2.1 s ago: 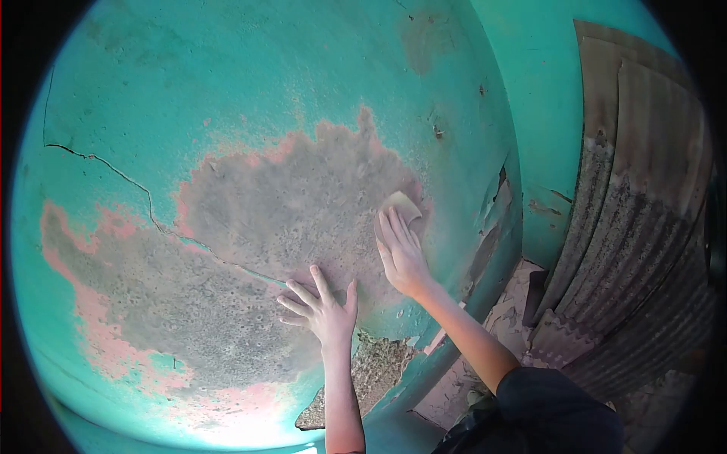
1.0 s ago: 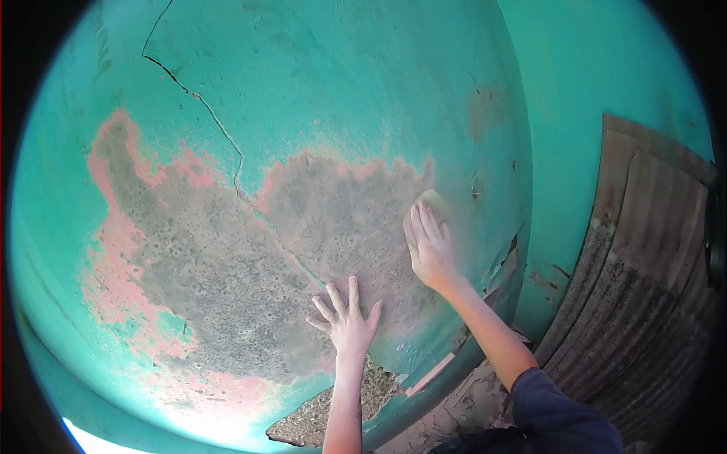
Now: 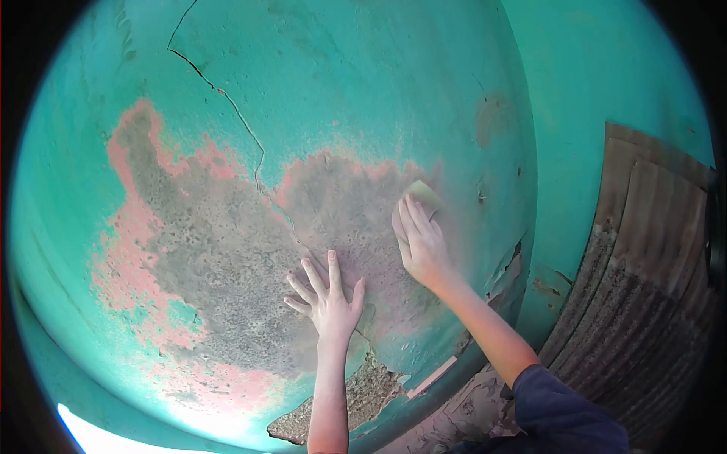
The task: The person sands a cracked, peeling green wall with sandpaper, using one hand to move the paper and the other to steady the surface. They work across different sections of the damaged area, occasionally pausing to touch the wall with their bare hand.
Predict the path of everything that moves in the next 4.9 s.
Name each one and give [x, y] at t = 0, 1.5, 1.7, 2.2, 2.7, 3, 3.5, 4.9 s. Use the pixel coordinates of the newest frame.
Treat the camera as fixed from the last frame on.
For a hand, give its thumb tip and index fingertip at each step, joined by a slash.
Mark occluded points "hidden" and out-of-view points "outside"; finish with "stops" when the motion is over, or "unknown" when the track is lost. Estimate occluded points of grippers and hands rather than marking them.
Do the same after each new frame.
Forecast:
folded sheet of sandpaper: [416, 204] [393, 150] [391, 194] [393, 164] [401, 188] [397, 185] [396, 170] [396, 173]
right hand: [401, 242]/[403, 206] [391, 194]/[378, 158] [393, 217]/[377, 183] [393, 205]/[378, 170] [391, 223]/[381, 187] [387, 219]/[380, 182] [387, 211]/[378, 171] [389, 210]/[377, 173]

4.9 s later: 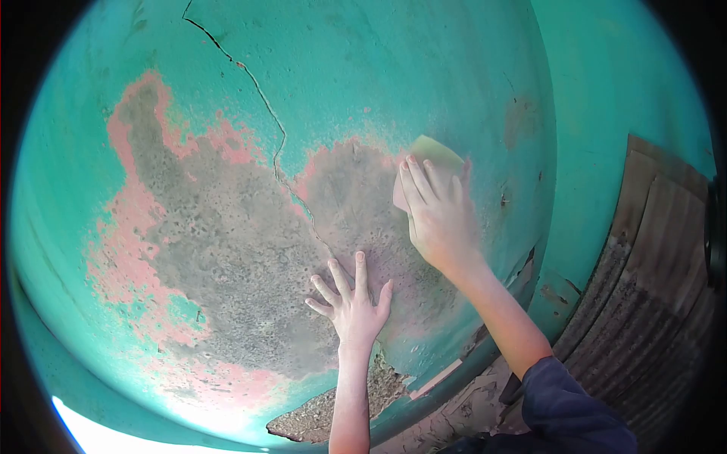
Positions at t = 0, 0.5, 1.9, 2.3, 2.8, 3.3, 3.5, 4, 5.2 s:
folded sheet of sandpaper: [428, 169] [422, 157] [416, 165] [415, 167] [411, 173] [407, 152] [412, 164] [417, 163] hidden
right hand: [418, 209]/[408, 168] [414, 201]/[402, 162] [419, 198]/[394, 168] [418, 200]/[394, 166] [413, 202]/[389, 168] [413, 192]/[388, 157] [416, 198]/[392, 162] [418, 197]/[396, 164] [349, 329]/[353, 302]

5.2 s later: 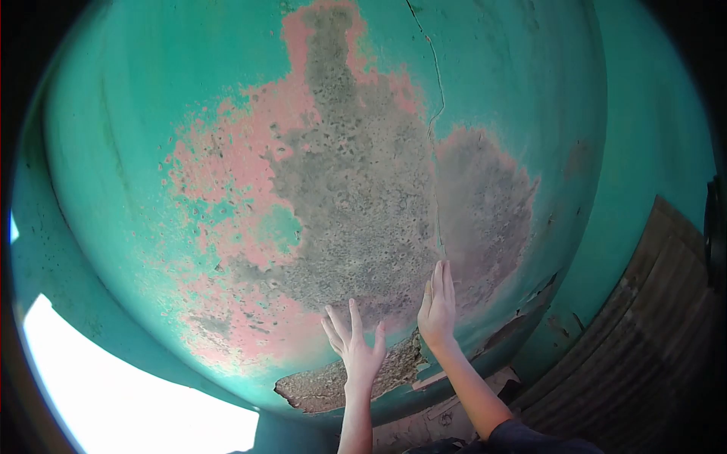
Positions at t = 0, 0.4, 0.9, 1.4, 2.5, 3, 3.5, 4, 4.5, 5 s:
folded sheet of sandpaper: hidden [413, 311] [441, 315] [467, 307] [509, 272] [494, 282] [493, 286] [487, 286] [502, 287] [501, 294]
left hand: [383, 327]/[351, 301] [369, 342]/[344, 314] [391, 347]/[373, 316] [447, 310]/[445, 277] [451, 308]/[432, 274] [446, 308]/[435, 275] stops
right hand: [425, 286]/[436, 262] [390, 325]/[397, 303] [421, 321]/[436, 309] [450, 311]/[460, 299] [489, 279]/[499, 270] [474, 290]/[483, 281] [471, 297]/[485, 286] [466, 300]/[479, 284] [485, 293]/[494, 285] [486, 300]/[494, 292]

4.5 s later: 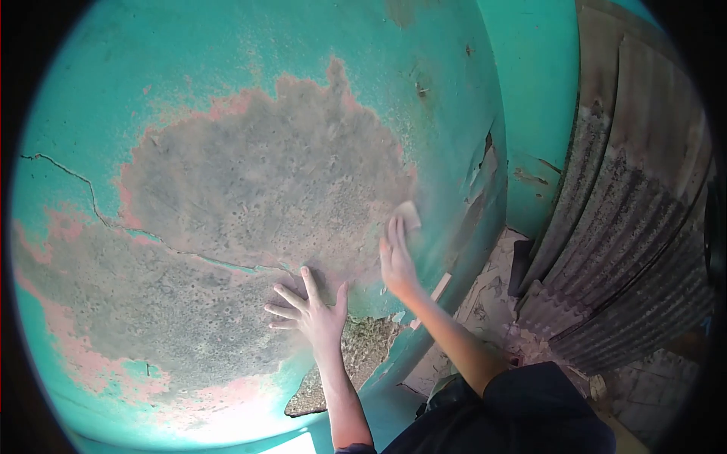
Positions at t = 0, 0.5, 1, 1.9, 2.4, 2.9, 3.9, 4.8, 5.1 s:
folded sheet of sandpaper: [404, 219] [411, 223] [412, 232] [417, 222] [420, 216] [423, 210] [417, 219] [423, 183] [418, 190]

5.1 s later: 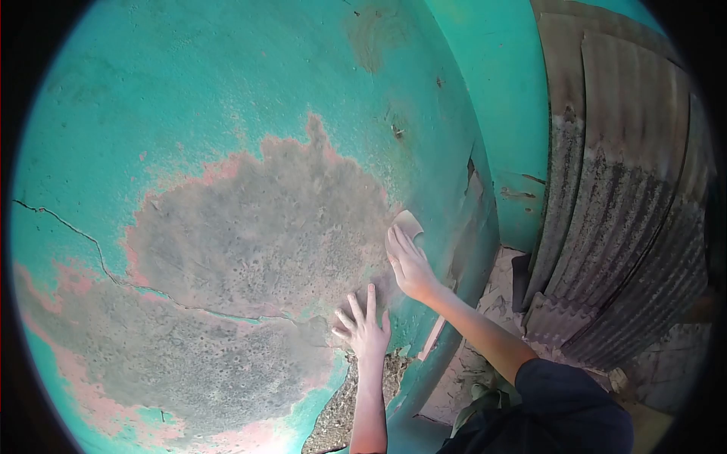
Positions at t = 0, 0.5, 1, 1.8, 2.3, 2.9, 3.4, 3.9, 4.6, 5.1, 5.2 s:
folded sheet of sandpaper: [406, 228] [413, 204] [361, 258] [222, 423] [212, 427] [195, 443] [200, 446] [183, 453] outside outside outside
left hand: [388, 315]/[370, 288] [388, 317]/[372, 288] [368, 353]/[338, 335] [268, 440]/[226, 432] [241, 428]/[200, 428] [211, 434]/[184, 436] [214, 438]/[183, 437] [196, 445]/[174, 448] outside outside [238, 450]/outside
right hand: [393, 248]/[393, 220] [395, 228]/[399, 204] [353, 293]/[346, 262] [262, 432]/[243, 432] [236, 419]/[218, 422] [176, 420]/[152, 428] [184, 420]/[164, 424] stops

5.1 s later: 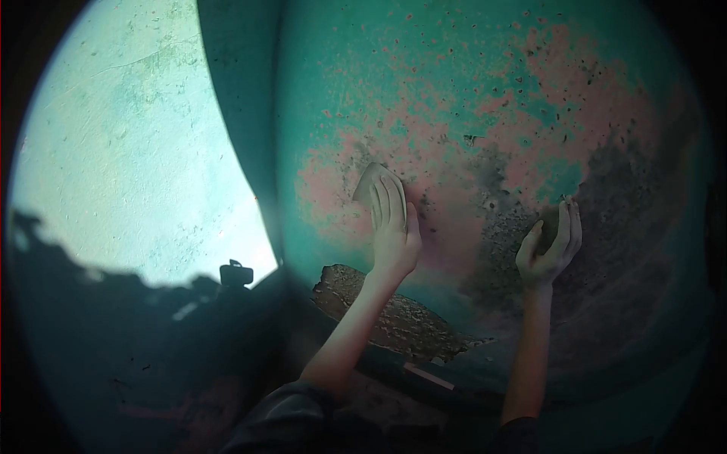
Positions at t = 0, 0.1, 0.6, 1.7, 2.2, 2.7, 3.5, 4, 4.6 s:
folded sheet of sandpaper: [378, 190] [390, 201] [379, 216] [373, 203] [375, 205] [379, 195] [383, 196] [444, 226] [544, 260]
left hand: [425, 220]/[403, 186] [432, 235]/[411, 201] [407, 236]/[390, 203] [398, 225]/[388, 191] [397, 232]/[391, 190] [409, 220]/[392, 183] [403, 233]/[398, 187] [446, 257]/[456, 216] [505, 301]/[541, 263]
right hand: [545, 223]/[566, 203] [544, 223]/[566, 202] [536, 232]/[553, 213] [534, 233]/[543, 212] [535, 234]/[543, 213] [535, 234]/[543, 214] [535, 235]/[543, 214] [477, 272]/[481, 246] [511, 284]/[533, 259]

